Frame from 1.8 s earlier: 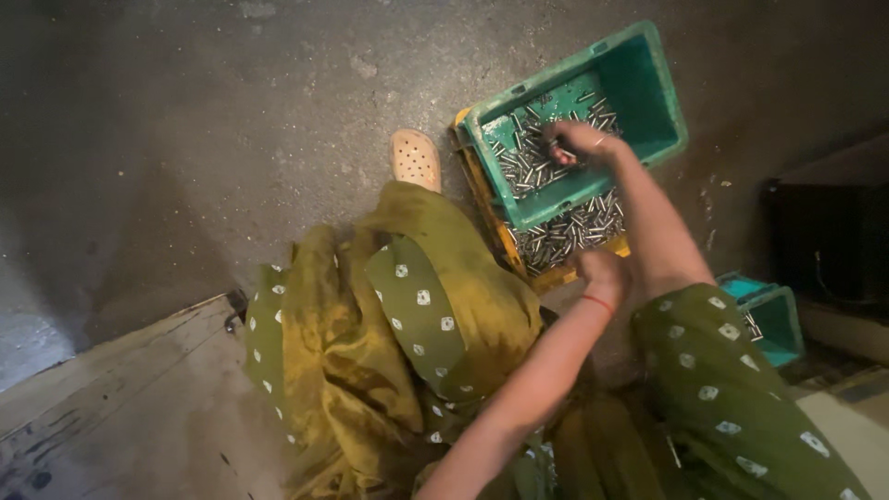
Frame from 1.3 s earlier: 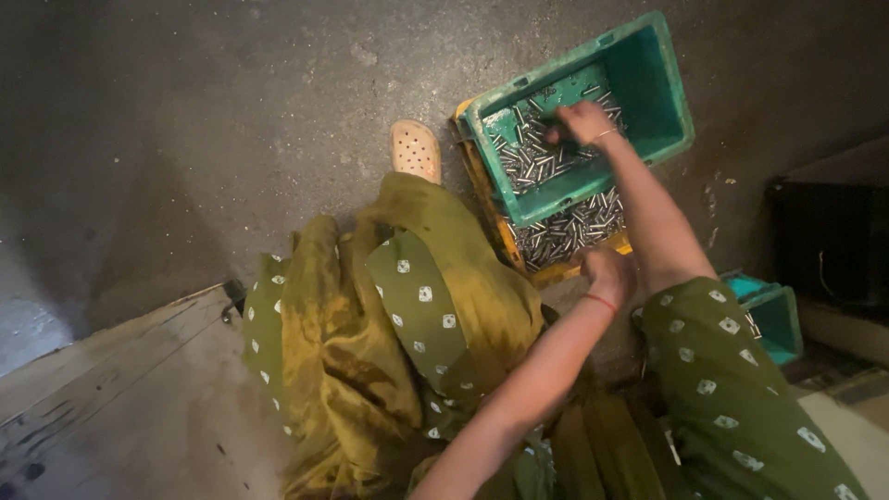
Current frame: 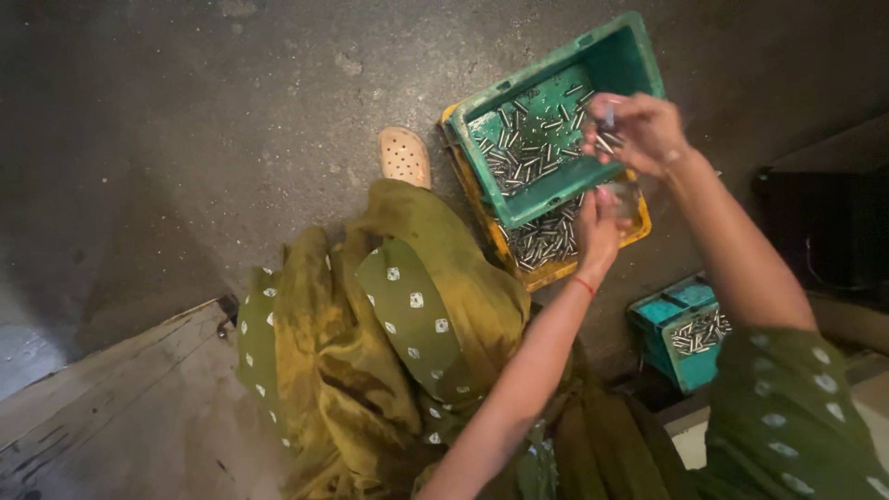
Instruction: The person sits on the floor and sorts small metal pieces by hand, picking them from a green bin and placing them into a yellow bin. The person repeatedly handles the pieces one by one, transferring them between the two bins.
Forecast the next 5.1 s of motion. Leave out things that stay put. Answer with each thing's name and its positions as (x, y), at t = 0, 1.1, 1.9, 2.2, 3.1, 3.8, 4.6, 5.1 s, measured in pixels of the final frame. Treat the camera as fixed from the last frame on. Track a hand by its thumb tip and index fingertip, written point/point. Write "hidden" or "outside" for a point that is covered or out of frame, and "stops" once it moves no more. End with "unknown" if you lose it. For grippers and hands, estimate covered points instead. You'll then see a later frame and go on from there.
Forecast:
small flat metal gauge: (624, 203) (665, 272) (663, 267) (661, 268) hidden (557, 132) (562, 138) (582, 161)
handful of small metal pins: (606, 139) hidden hidden hidden hidden (547, 176) (542, 166) (556, 184)
left hand: (606, 185)/(618, 185) (676, 249)/(670, 243) (676, 262)/(669, 245) (675, 262)/(667, 249) (650, 260)/(641, 269) (525, 130)/(552, 145) (540, 118)/(553, 146) (573, 134)/(587, 164)
right hand: (617, 102)/(595, 113) (525, 172)/(519, 144) (524, 183)/(522, 176) (518, 192)/(519, 186) (529, 186)/(543, 184) (620, 138)/(592, 153) (609, 137)/(601, 126) (604, 172)/(601, 157)

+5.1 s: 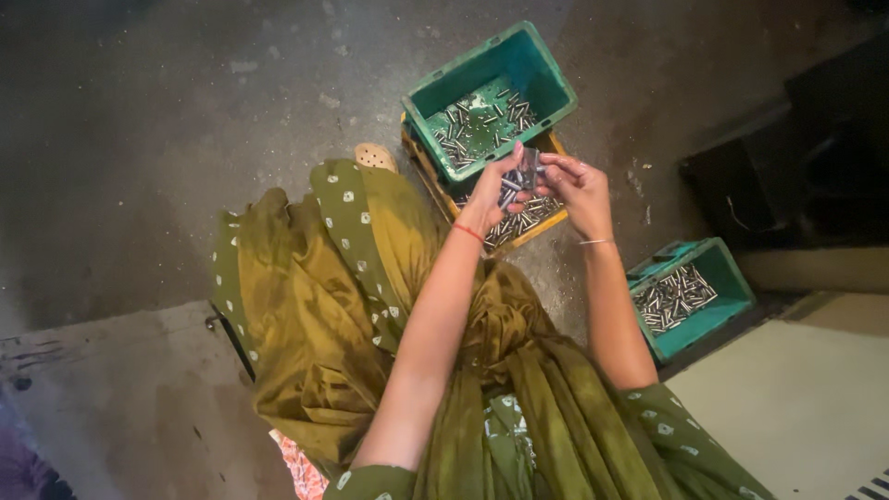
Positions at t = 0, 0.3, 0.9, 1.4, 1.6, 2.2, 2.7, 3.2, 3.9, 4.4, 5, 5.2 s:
small flat metal gauge: (529, 164) (536, 168) (509, 147) (509, 154) (511, 156) (534, 171) (533, 159) (530, 165) (534, 173) (519, 168) (509, 155) (513, 155)
left hand: (517, 142)/(535, 167) (526, 145)/(538, 166) (494, 133)/(508, 154) (494, 137)/(507, 157) (499, 137)/(509, 158) (528, 150)/(535, 176) (519, 153)/(528, 165) (517, 147)/(527, 169) (527, 154)/(531, 176) (514, 155)/(514, 169) (492, 141)/(503, 160) (499, 143)/(509, 159)
right hand: (549, 170)/(545, 159) (552, 176)/(548, 169) (508, 198)/(517, 179) (503, 205)/(508, 189) (533, 185)/(532, 173) (543, 181)/(544, 175) (523, 191)/(528, 165) (558, 170)/(549, 162) (547, 185)/(546, 176) (563, 184)/(553, 192) (500, 200)/(508, 184) (503, 199)/(510, 181)

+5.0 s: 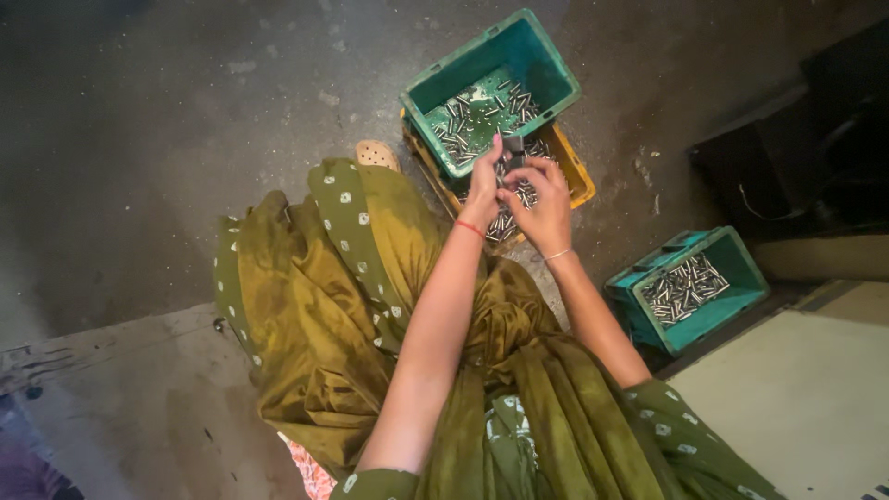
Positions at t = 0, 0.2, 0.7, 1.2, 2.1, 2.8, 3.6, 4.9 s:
small flat metal gauge: (513, 147) (517, 148) (519, 150) (539, 160) (538, 164) (508, 150) (531, 165) (523, 158)
handful of small metal pins: (503, 172) (507, 174) (507, 174) (519, 183) (517, 184) (506, 175) stops
left hand: (495, 134)/(506, 153) (502, 135)/(512, 152) (504, 134)/(515, 156) (529, 143)/(536, 164) (530, 145)/(535, 166) (486, 132)/(508, 148) (520, 144)/(529, 160) (508, 136)/(524, 152)
right hand: (503, 194)/(511, 178) (507, 193)/(514, 175) (516, 186)/(523, 167) (554, 172)/(551, 164) (550, 184)/(554, 169) (520, 188)/(530, 178) (544, 173)/(543, 167) (546, 159)/(543, 151)

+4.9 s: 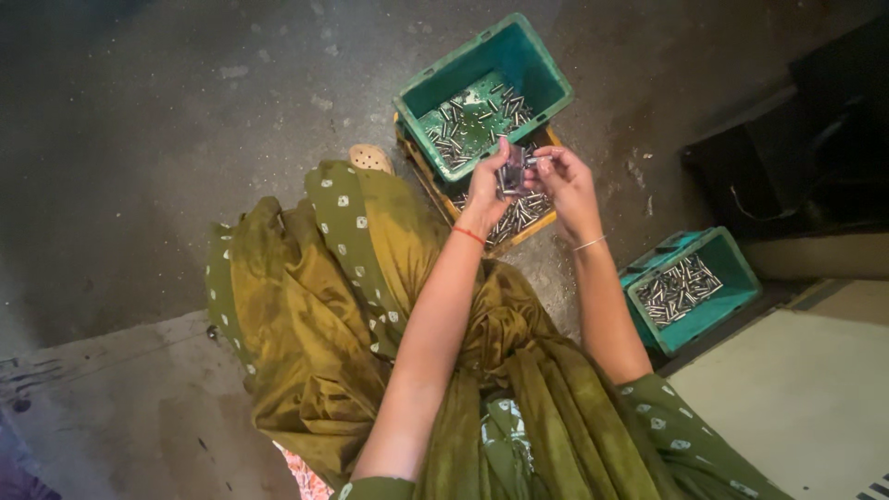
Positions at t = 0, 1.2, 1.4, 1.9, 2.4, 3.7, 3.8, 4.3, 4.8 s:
small flat metal gauge: (517, 161) (510, 147) (503, 145) (525, 160) (529, 164) (503, 156) (504, 155) (525, 169) (527, 170)
left hand: (501, 139)/(517, 154) (493, 135)/(510, 141) (486, 134)/(501, 145) (511, 142)/(529, 154) (516, 145)/(526, 160) (485, 138)/(502, 152) (488, 138)/(506, 155) (512, 147)/(526, 163) (511, 149)/(520, 165)
right hand: (540, 161)/(536, 154) (500, 195)/(501, 175) (505, 195)/(512, 182) (543, 166)/(537, 159) (541, 173)/(537, 166) (513, 189)/(519, 176) (526, 181)/(524, 169) (537, 180)/(537, 171) (543, 174)/(538, 187)

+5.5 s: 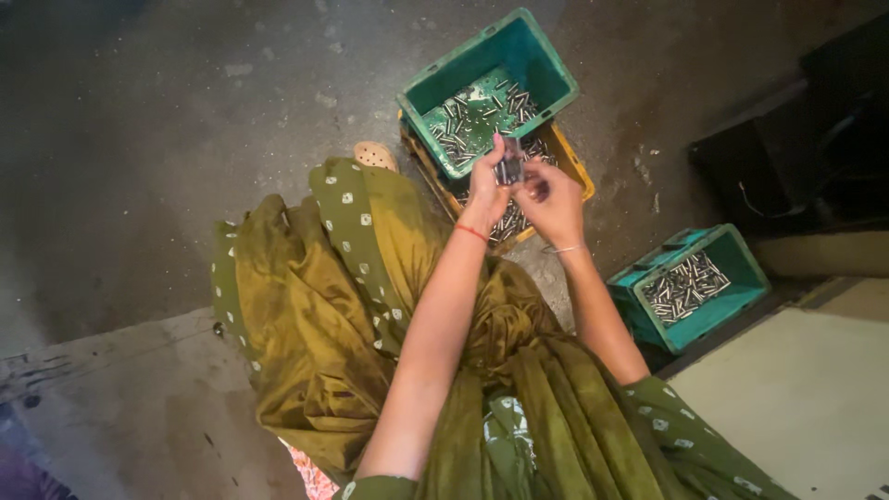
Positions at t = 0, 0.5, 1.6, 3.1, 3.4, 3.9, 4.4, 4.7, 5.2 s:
small flat metal gauge: (511, 151) (527, 162) (543, 172) (517, 159) (524, 163) (528, 166) (513, 170) (520, 172) (533, 169)
handful of small metal pins: (501, 172) (512, 179) (524, 190) (508, 178) (513, 180) (513, 184) (504, 185) (507, 187) (517, 183)
left hand: (494, 133)/(513, 152) (515, 139)/(530, 155) (529, 148)/(532, 167) (504, 135)/(518, 147) (512, 135)/(525, 155) (521, 139)/(529, 164) (514, 145)/(520, 168) (518, 149)/(521, 173) (526, 139)/(525, 165)
right hand: (516, 185)/(521, 172) (540, 178)/(541, 164) (560, 176)/(545, 199) (536, 171)/(531, 161) (538, 171)/(537, 162) (541, 177)/(540, 169) (524, 177)/(525, 178) (525, 189)/(526, 188) (537, 174)/(530, 189)

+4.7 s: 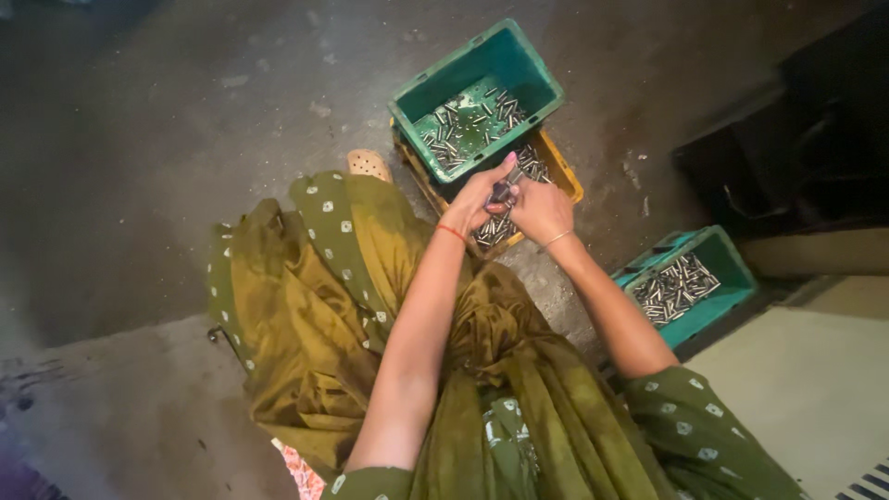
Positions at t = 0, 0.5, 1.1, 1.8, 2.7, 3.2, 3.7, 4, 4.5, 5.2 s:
small flat metal gauge: (511, 178) (524, 175) (483, 154) (498, 154) (520, 165) (484, 155) (503, 151) (513, 159) (518, 165) (521, 166)
handful of small metal pins: (499, 193) (508, 189) (480, 179) (490, 179) (505, 184) (501, 181) (496, 178) (502, 180) (505, 184) (508, 185)
left hand: (509, 156)/(512, 180) (516, 146)/(515, 172) (466, 135)/(480, 153) (486, 136)/(502, 156) (510, 147)/(520, 165) (474, 130)/(485, 149) (490, 139)/(507, 152) (499, 146)/(518, 162) (510, 147)/(523, 161) (511, 146)/(524, 153)
right hand: (516, 195)/(517, 194) (527, 180)/(521, 195) (542, 189)/(550, 172) (510, 185)/(514, 171) (527, 175)/(524, 174) (551, 182)/(538, 191) (494, 191)/(511, 170) (505, 190)/(515, 172) (530, 176)/(527, 167) (534, 176)/(530, 169)

